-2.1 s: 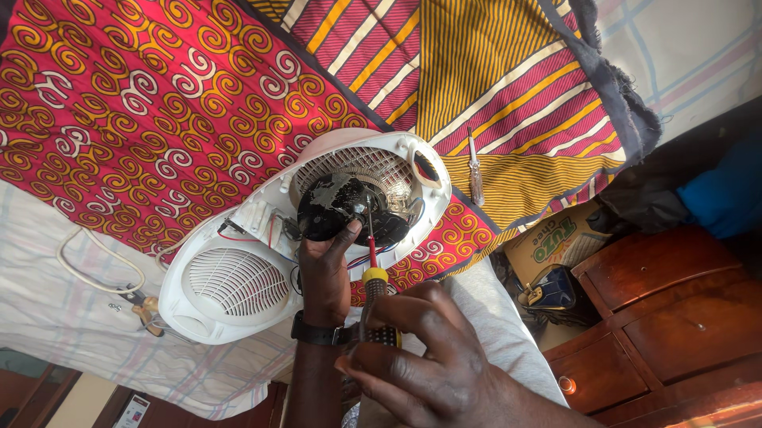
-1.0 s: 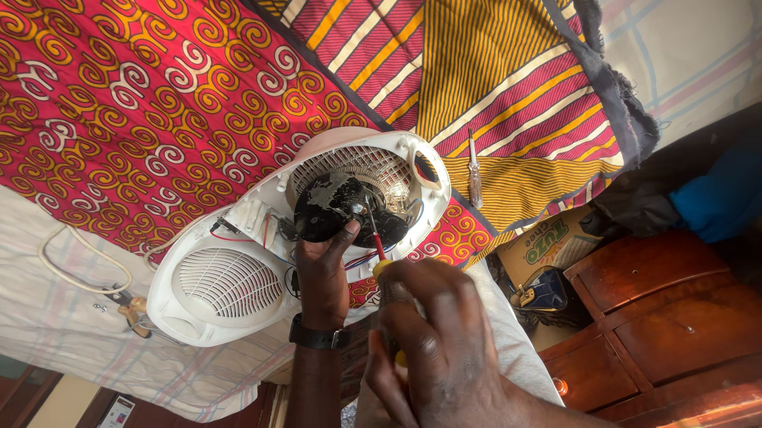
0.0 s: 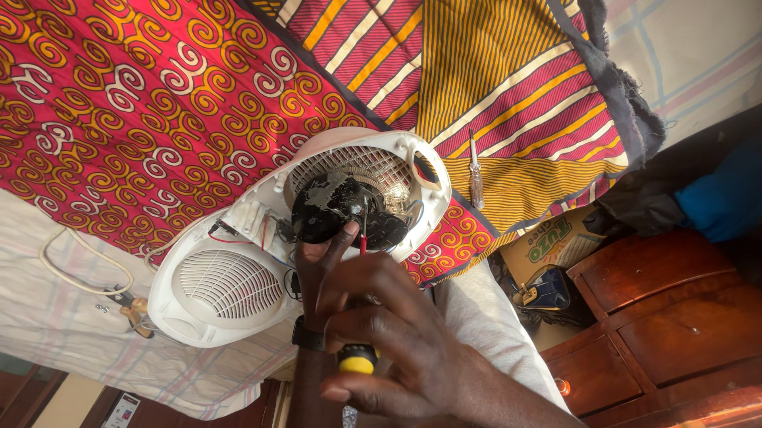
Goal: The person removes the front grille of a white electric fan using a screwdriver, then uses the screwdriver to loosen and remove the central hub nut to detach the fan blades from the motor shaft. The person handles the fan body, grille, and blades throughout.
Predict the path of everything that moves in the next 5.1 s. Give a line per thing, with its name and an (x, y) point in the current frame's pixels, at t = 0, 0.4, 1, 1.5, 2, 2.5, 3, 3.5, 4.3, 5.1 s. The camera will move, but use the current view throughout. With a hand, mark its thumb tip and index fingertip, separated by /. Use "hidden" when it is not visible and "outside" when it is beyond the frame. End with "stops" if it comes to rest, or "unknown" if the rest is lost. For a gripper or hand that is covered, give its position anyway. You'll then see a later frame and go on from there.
yellow and black screwdriver: (360, 297) (364, 305) (356, 288) (363, 288) (361, 310) (345, 320) (334, 345) (371, 346) (413, 305) (381, 315)
white fan body: (350, 200) (350, 200) (349, 202) (346, 201) (348, 203) (357, 191) (354, 187) (369, 194) (354, 203) (348, 198)
black fan blades: (346, 210) (347, 209) (347, 212) (345, 211) (346, 211) (356, 197) (357, 195) (370, 206) (359, 206) (359, 201)
left hand: (355, 226)/(343, 205) (353, 227)/(339, 203) (352, 229)/(338, 204) (350, 227)/(335, 202) (351, 226)/(334, 198) (325, 232)/(341, 214) (345, 238)/(343, 219) (368, 221)/(357, 200) (368, 222)/(360, 194) (367, 212)/(360, 192)
right hand: (336, 396)/(338, 338) (335, 404)/(348, 346) (305, 412)/(311, 369) (304, 411)/(319, 353) (307, 423)/(330, 369) (295, 382)/(315, 344) (287, 398)/(307, 380) outside/(331, 393) (425, 352)/(406, 331) (405, 344)/(388, 329)

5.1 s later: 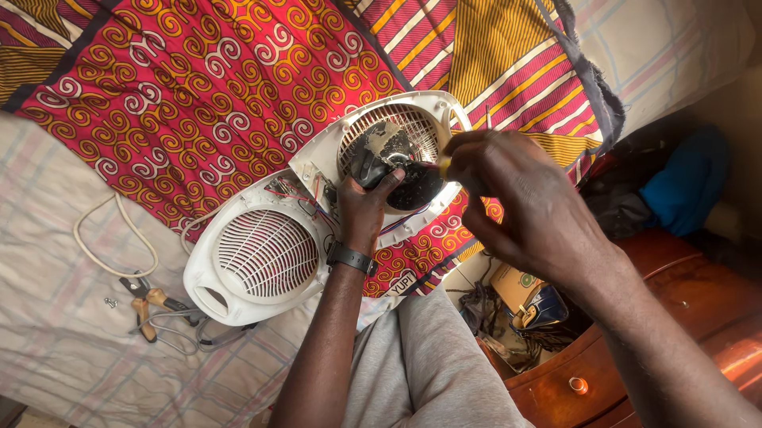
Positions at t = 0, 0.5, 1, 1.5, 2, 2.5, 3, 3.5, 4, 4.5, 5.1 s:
yellow and black screwdriver: (448, 168) (451, 169) (458, 170) (453, 149) (447, 164) (437, 178) (455, 170) (455, 180) (460, 188) (459, 184) (466, 159)
white fan body: (383, 164) (386, 164) (386, 165) (382, 157) (400, 138) (411, 145) (414, 144) stops
black fan blades: (393, 166) (396, 165) (396, 168) (390, 164) (417, 157) (421, 165) (426, 166) (429, 167) (424, 171) (430, 164) (426, 161)
left hand: (401, 174)/(393, 161) (403, 174)/(397, 166) (402, 176)/(394, 167) (376, 186)/(359, 166) (413, 132)/(427, 125) (402, 148)/(419, 144) (410, 145)/(425, 142) (423, 148)/(426, 138) (407, 153)/(422, 148) (412, 153)/(430, 139) (404, 152)/(424, 136)
right hand: (465, 203)/(456, 172) (464, 185)/(445, 161) (468, 190)/(469, 167) (456, 192)/(460, 150) (426, 213)/(453, 171) (415, 262)/(414, 234) (433, 218)/(422, 192) (444, 215)/(424, 196) (442, 245)/(446, 228) (442, 242)/(428, 222) (475, 212)/(442, 195)

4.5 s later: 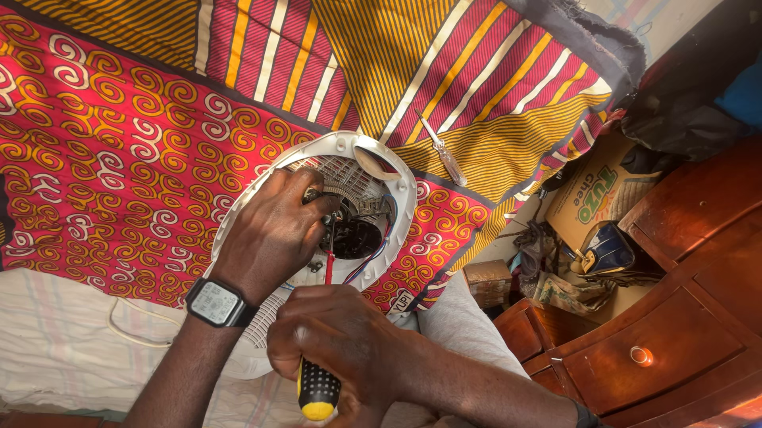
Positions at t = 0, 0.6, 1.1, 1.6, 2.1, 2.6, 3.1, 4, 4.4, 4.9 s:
yellow and black screwdriver: (325, 303) (309, 296) (315, 278) (313, 283) (312, 281) (307, 270) (312, 264) (310, 280) (301, 288) (331, 261)
white fan body: (324, 210) (319, 208) (316, 210) (317, 210) (316, 210) (313, 208) (315, 204) (313, 209) (310, 209) (300, 226)
black fan blades: (341, 228) (335, 225) (333, 227) (333, 227) (333, 227) (331, 226) (331, 223) (331, 226) (330, 228) (329, 243)
left hand: (317, 222)/(331, 200) (308, 224)/(325, 199) (317, 225)/(326, 210) (311, 223)/(324, 198) (312, 224)/(324, 208) (312, 225)/(322, 209) (310, 226)/(322, 206) (303, 227)/(323, 192) (308, 224)/(320, 209) (318, 214)/(325, 216)
right hand: (278, 422)/(286, 371) (290, 402)/(272, 363) (269, 388)/(245, 355) (268, 394)/(255, 354) (275, 382)/(266, 361) (273, 365)/(265, 343) (241, 358)/(240, 324) (244, 363)/(236, 351) (246, 390)/(268, 352) (296, 335)/(270, 312)

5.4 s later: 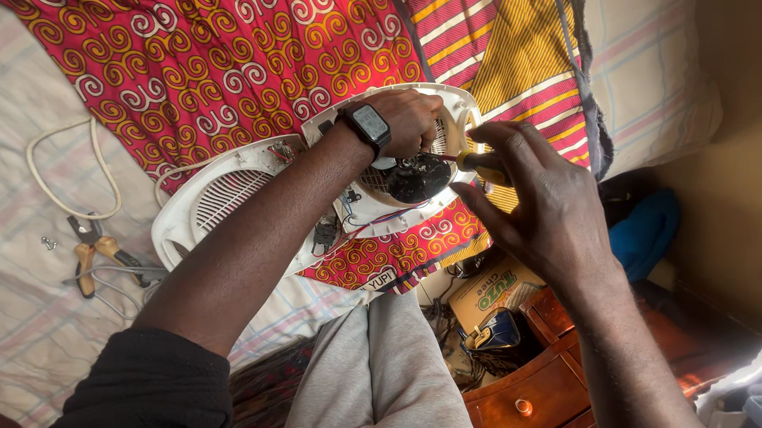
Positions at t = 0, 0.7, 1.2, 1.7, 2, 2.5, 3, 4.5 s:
yellow and black screwdriver: (469, 162) (484, 162) (536, 137) (522, 131) stops
white fan body: (395, 157) (392, 156) (396, 151) (398, 133) (403, 129) stops
black fan blades: (411, 174) (409, 173) (409, 169) (415, 145) (417, 141) (416, 140) (415, 137) (423, 141)
left hand: (413, 145)/(418, 151) (413, 143)/(423, 150) (409, 133)/(432, 123) (410, 130)/(432, 95) (408, 131)/(419, 103) (409, 134)/(415, 111) (405, 135)/(416, 109) (400, 155)/(420, 126)
right hand: (461, 184)/(482, 134) (504, 178)/(499, 159) (536, 156)/(551, 157) (409, 155)/(422, 143) (417, 151)/(429, 148) (421, 150)/(425, 159) (420, 149)/(424, 160) (492, 144)/(492, 144)

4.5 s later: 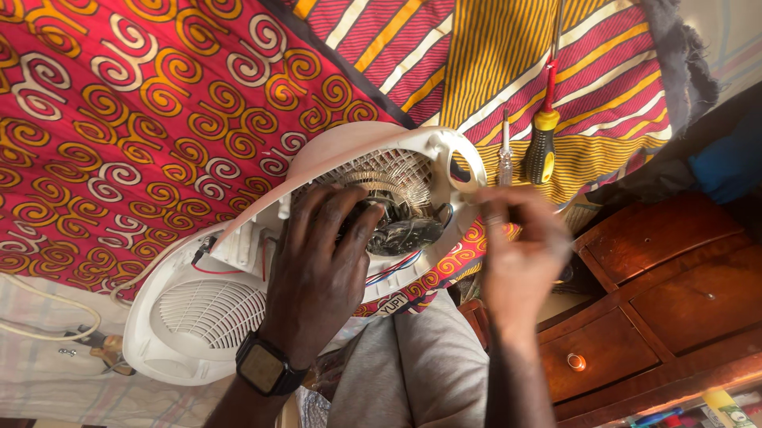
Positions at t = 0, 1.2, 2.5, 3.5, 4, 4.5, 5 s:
yellow and black screwdriver: (545, 120) (510, 389) (468, 364) (408, 355) (407, 358) (404, 371) (390, 359)
white fan body: (357, 208) (366, 213) (366, 216) (331, 263) (354, 233) stops
black fan blades: (383, 224) (379, 222) (381, 226) (370, 292) (361, 249) stops
left hand: (358, 250)/(373, 209) (366, 260)/(390, 249) (368, 258)/(390, 251) (404, 287)/(397, 258) (388, 326)/(393, 314) (417, 348)/(385, 329) (359, 364)/(370, 322)
right hand: (484, 197)/(485, 194) (526, 425)/(571, 387) (477, 397)/(503, 360) (411, 412)/(377, 394) (383, 426)/(403, 426) outside outside/(336, 423)

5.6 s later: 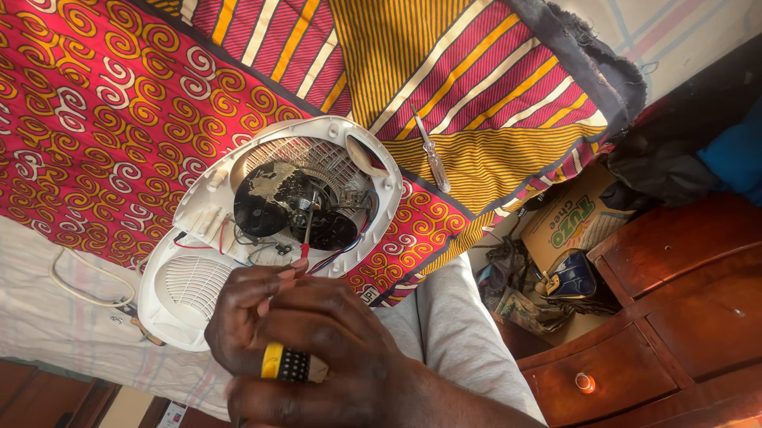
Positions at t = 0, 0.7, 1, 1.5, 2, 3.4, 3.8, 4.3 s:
yellow and black screwdriver: (293, 303) (285, 310) (294, 292) (290, 310) (278, 308) (277, 288) (279, 275) (278, 280)
black fan blades: (294, 206) (294, 206) (294, 206) (294, 206) (305, 213) (309, 216) (315, 213) (314, 214)
left hand: (299, 306)/(280, 268) (283, 313)/(268, 279) (264, 293)/(271, 278) (274, 288)/(283, 279) (316, 225)/(316, 178) (314, 231)/(314, 201) (318, 221)/(314, 197) (320, 223)/(308, 202)
right hand: (250, 423)/(242, 397) (226, 417)/(227, 401) (232, 424)/(241, 391) (242, 426)/(242, 399) outside/(228, 390) (199, 403)/(175, 364) (211, 389)/(170, 354) (215, 390)/(188, 360)

